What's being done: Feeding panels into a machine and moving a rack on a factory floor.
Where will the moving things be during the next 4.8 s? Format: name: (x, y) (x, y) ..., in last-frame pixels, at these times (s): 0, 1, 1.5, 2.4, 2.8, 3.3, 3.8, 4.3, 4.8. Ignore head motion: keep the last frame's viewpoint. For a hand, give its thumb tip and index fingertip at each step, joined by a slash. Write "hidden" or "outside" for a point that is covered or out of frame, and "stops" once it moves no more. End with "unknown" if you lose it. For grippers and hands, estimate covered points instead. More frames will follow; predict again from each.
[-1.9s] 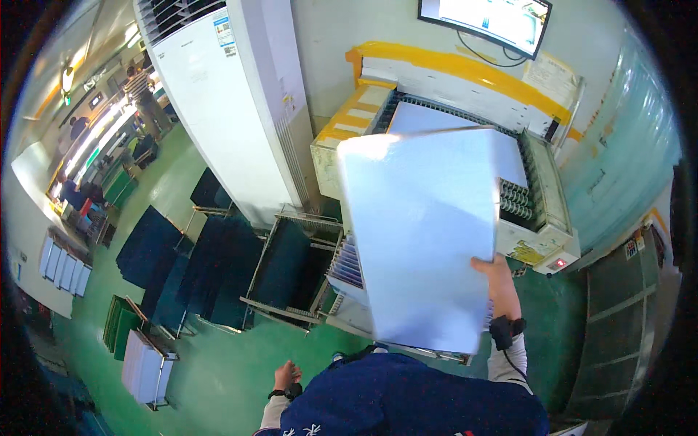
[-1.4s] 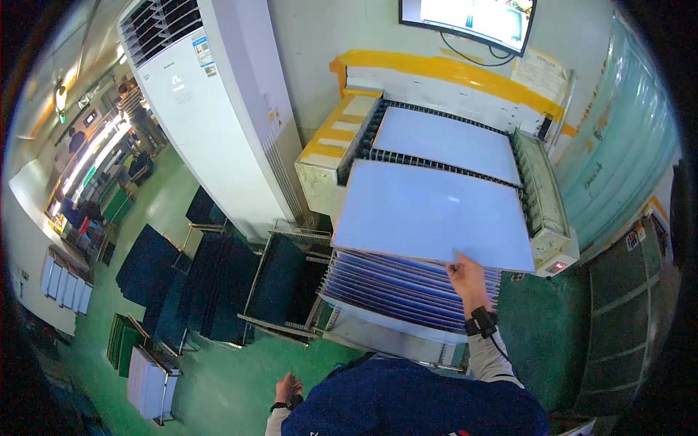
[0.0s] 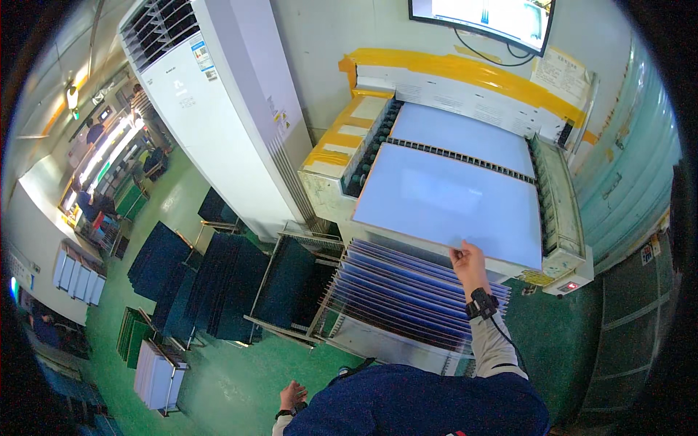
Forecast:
light blue copper-edged panel: (449, 202) (397, 218) stops
light blue copper-edged panel: (401, 325) (401, 325) (400, 330) (398, 333) (395, 336) (394, 336) (391, 344) (396, 339) (394, 296)
right hand: (466, 241)/(464, 243) (400, 317)/(401, 314) (396, 333)/(397, 326) (395, 339)/(395, 330) (397, 344)/(393, 333) (395, 347)/(392, 330) (393, 350)/(387, 335) (399, 342)/(401, 339) (450, 302)/(460, 304)

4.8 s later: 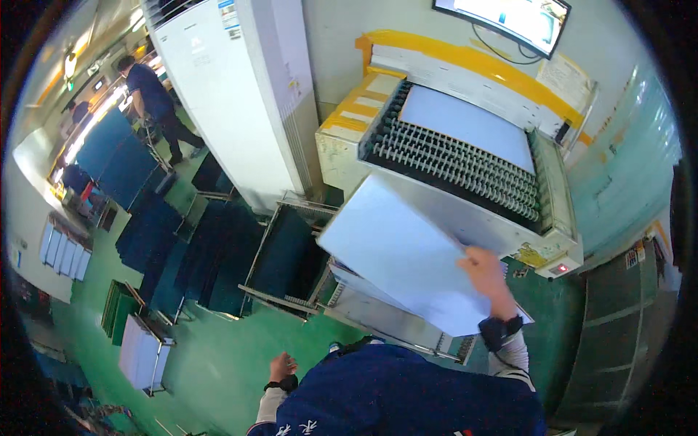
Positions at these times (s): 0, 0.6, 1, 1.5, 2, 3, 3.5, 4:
light blue copper-edged panel: (409, 256) (453, 196) (475, 186) (475, 164) (486, 148) (456, 144) stops
light blue copper-edged panel: hidden hidden hidden (411, 285) (411, 285) (411, 285) (394, 301) (392, 305)
left hand: (284, 353)/(289, 357) (291, 352)/(293, 354) (288, 355)/(293, 359) (287, 349)/(291, 354) (286, 356)/(291, 361) (294, 361)/(295, 363) (290, 368)/(294, 370) (283, 369)/(288, 371)
right hand: (462, 264)/(471, 266) (490, 229)/(490, 230) (505, 228)/(508, 230) (475, 219)/(476, 218) (480, 210)/(473, 211) (424, 250)/(418, 253) (391, 303)/(390, 296) (394, 306)/(394, 295)

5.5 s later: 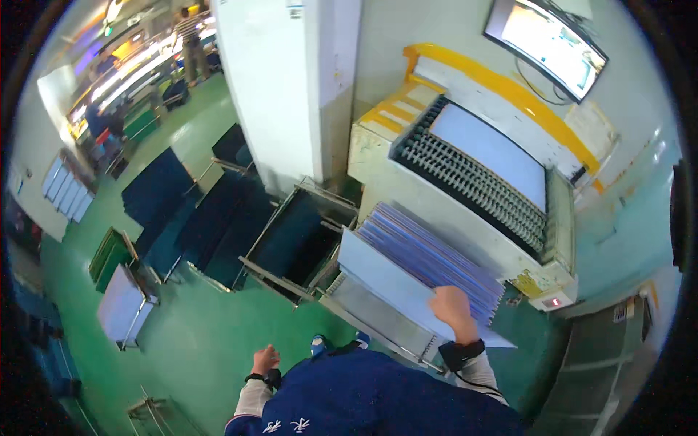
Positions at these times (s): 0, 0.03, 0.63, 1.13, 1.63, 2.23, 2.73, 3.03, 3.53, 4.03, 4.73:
light blue copper-edged panel: (404, 286) (408, 282) (474, 226) (475, 222) (489, 204) (498, 183) (495, 172) stops
left hand: (270, 346)/(273, 350) (270, 346)/(274, 350) (279, 332)/(281, 337) (278, 335)/(282, 340) (280, 331)/(283, 337) (279, 336)/(282, 342) (278, 342)/(279, 345) (278, 340)/(283, 344) (274, 341)/(278, 345) stops
right hand: (432, 301)/(435, 298) (437, 299)/(440, 297) (492, 279)/(490, 271) (479, 274)/(477, 269) (483, 250)/(479, 247) (482, 223)/(472, 224) (465, 230)/(456, 232) (419, 272)/(414, 274) (398, 299)/(400, 291) (407, 310)/(412, 310) (410, 308)/(412, 308)

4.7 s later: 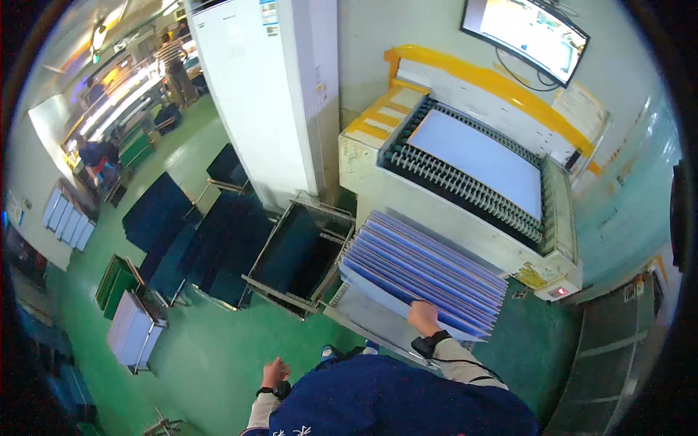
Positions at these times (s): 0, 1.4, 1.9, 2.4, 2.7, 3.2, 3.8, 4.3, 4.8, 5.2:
light blue copper-edged panel: (406, 306) (487, 214) (486, 210) (493, 190) (496, 184) (499, 180) (510, 169) stops
left hand: (278, 358)/(283, 362) (289, 343)/(292, 349) (286, 346)/(290, 352) (287, 350)/(291, 355) (288, 352)/(292, 357) (287, 353)/(290, 358) (285, 352)/(289, 357) stops
right hand: (412, 311)/(414, 311) (494, 270)/(495, 258) (474, 255)/(473, 253) (471, 234)/(466, 235) (471, 227)/(464, 230) (475, 216)/(464, 221) (420, 282)/(423, 283) (414, 297)/(418, 290) (414, 299)/(419, 289) (411, 305)/(417, 289)

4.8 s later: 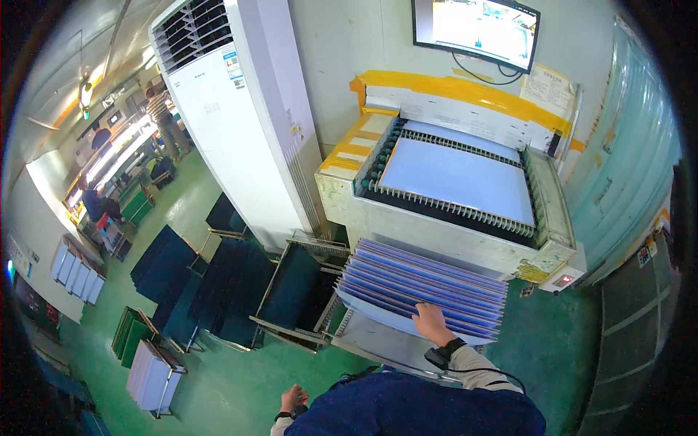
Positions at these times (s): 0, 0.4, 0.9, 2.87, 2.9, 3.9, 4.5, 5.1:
light blue copper-edged panel: (410, 323) (408, 322) (409, 325) (442, 207) (442, 210) (451, 180) (456, 164) (440, 155)
right hand: (414, 317)/(418, 307) (412, 323)/(415, 307) (408, 337)/(407, 322) (488, 261)/(488, 254) (483, 264)/(483, 256) (463, 240)/(459, 241) (462, 228)/(452, 236) (433, 264)/(427, 270)

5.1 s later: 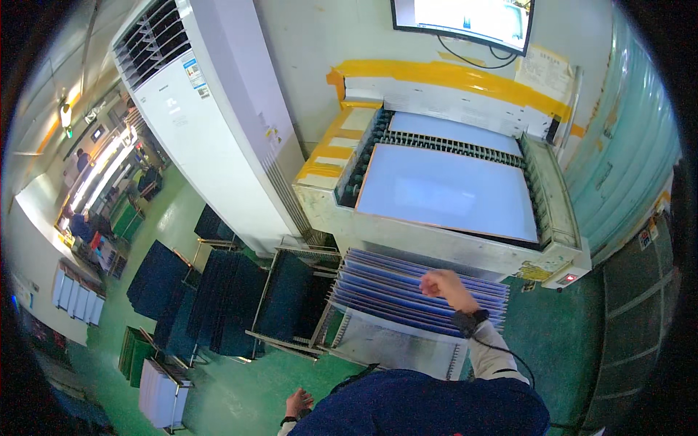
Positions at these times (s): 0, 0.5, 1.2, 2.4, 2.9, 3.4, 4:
light blue copper-edged panel: (406, 322) (404, 328) (405, 328) (403, 333) (406, 330) (410, 280) (444, 231)
right hand: (430, 275)/(424, 281) (408, 316)/(412, 310) (406, 323)/(409, 315) (401, 335)/(395, 324) (414, 333)/(416, 332) (461, 290)/(468, 289) (487, 267)/(488, 264)

